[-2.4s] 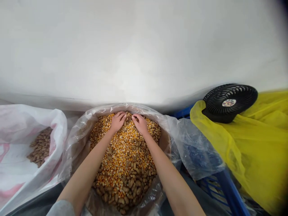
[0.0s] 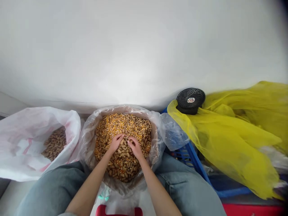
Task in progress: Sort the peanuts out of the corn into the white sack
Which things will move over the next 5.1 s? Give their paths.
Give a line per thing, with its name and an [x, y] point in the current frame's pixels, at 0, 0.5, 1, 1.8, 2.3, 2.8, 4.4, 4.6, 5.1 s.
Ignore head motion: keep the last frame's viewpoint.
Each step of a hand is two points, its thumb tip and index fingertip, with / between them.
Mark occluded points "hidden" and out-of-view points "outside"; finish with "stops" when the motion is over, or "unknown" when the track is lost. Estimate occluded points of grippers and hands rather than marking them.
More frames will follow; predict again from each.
left hand: [124, 135]/[127, 136] [114, 158]/[114, 158] [116, 158]/[117, 156] [117, 155]/[116, 160] unknown
right hand: [129, 142]/[127, 139] [139, 157]/[135, 152] [130, 156]/[125, 153] [133, 158]/[130, 154] [130, 156]/[129, 155] [133, 154]/[131, 151] [126, 174]/[123, 172] [124, 173]/[121, 171] [131, 168]/[128, 162]

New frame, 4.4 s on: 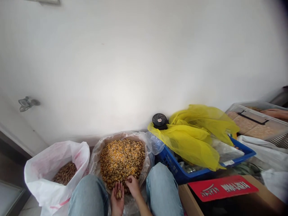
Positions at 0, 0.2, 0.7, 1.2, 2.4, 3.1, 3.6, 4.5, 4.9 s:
handful of peanuts: [119, 193] [119, 192] [118, 193] [119, 193] [118, 191] [119, 192] [118, 182] [119, 185] [119, 184]
left hand: [116, 189]/[116, 183] [117, 188]/[116, 183] [117, 189]/[116, 185] [117, 189]/[117, 184] [116, 189]/[117, 184] [117, 190]/[117, 185] [115, 180]/[115, 176] [117, 181]/[117, 176] [116, 181]/[116, 178]
right hand: [128, 183]/[126, 182] [126, 180]/[124, 180] [132, 180]/[129, 176] [126, 180]/[125, 177] [132, 188]/[129, 188] [128, 174]/[126, 168] [124, 176]/[121, 173] [118, 184]/[115, 180] [123, 172]/[118, 166]

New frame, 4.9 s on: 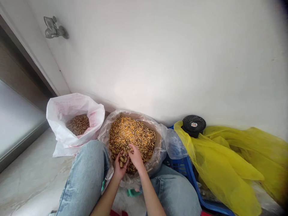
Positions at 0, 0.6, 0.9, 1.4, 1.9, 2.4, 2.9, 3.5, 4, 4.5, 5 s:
handful of peanuts: [123, 159] [122, 161] [122, 161] [119, 152] hidden hidden hidden hidden hidden hidden hidden
handful of peanuts: hidden hidden [136, 149] [140, 153] [138, 155] [132, 162] [127, 167] [121, 174] [120, 171] [120, 167] [121, 163]
handful of peanuts: hidden hidden hidden hidden hidden hidden hidden hidden hidden [141, 157] [134, 162]
left hand: [121, 155]/[121, 152] [120, 156]/[120, 154] [120, 156]/[120, 154] [116, 148]/[116, 146] unknown
right hand: [131, 153]/[128, 144] [128, 150]/[125, 148] [137, 146]/[135, 144] [140, 149]/[140, 147] [139, 151]/[139, 149] [131, 156]/[130, 156] [128, 172]/[123, 167] [128, 164]/[125, 153] [132, 158]/[131, 155] [146, 154]/[144, 152] [139, 157]/[136, 154]

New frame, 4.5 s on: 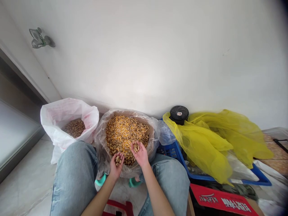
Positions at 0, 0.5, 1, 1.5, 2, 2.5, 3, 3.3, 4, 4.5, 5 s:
handful of peanuts: [118, 160] [119, 156] [120, 158] [116, 155] stops
handful of peanuts: [136, 148] [130, 152] hidden hidden hidden hidden hidden hidden hidden hidden hidden
left hand: [117, 155]/[118, 154] [118, 153]/[119, 150] [118, 152]/[119, 150] [114, 152]/[114, 149] stops
right hand: [140, 144]/[138, 143] [134, 148]/[131, 145] [128, 154]/[121, 153] [137, 151]/[137, 148] [128, 165]/[128, 158] [127, 164]/[132, 157] [128, 160]/[128, 156] [130, 152]/[130, 149] [138, 145]/[133, 142] [138, 146]/[135, 142] [140, 147]/[138, 144]

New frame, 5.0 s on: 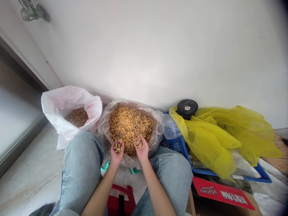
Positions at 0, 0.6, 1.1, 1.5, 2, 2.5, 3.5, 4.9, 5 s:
handful of peanuts: [118, 147] [118, 147] [118, 147] [118, 147] [123, 148] [111, 137] hidden hidden hidden
left hand: [116, 144]/[116, 141] [116, 144]/[116, 141] [116, 143]/[116, 141] [116, 144]/[116, 142] [119, 144]/[119, 142] [105, 129]/[105, 128] [108, 117]/[110, 115] [127, 128]/[129, 128] [130, 130]/[131, 130]
right hand: [144, 140]/[142, 136] [140, 142]/[142, 137] [142, 140]/[142, 138] [143, 141]/[142, 138] [131, 144]/[128, 142] [112, 130]/[110, 129] [125, 144]/[123, 136] [140, 137]/[140, 135] [142, 136]/[141, 134]

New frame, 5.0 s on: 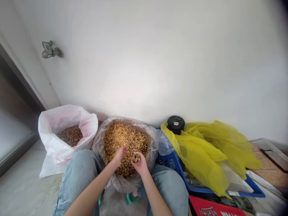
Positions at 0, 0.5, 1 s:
handful of peanuts: [136, 158] [145, 147] [138, 144]
left hand: [126, 147]/[127, 147] [126, 145]/[127, 145] [128, 139]/[131, 138]
right hand: [137, 153]/[137, 151] [145, 143]/[145, 140] [140, 141]/[139, 138]

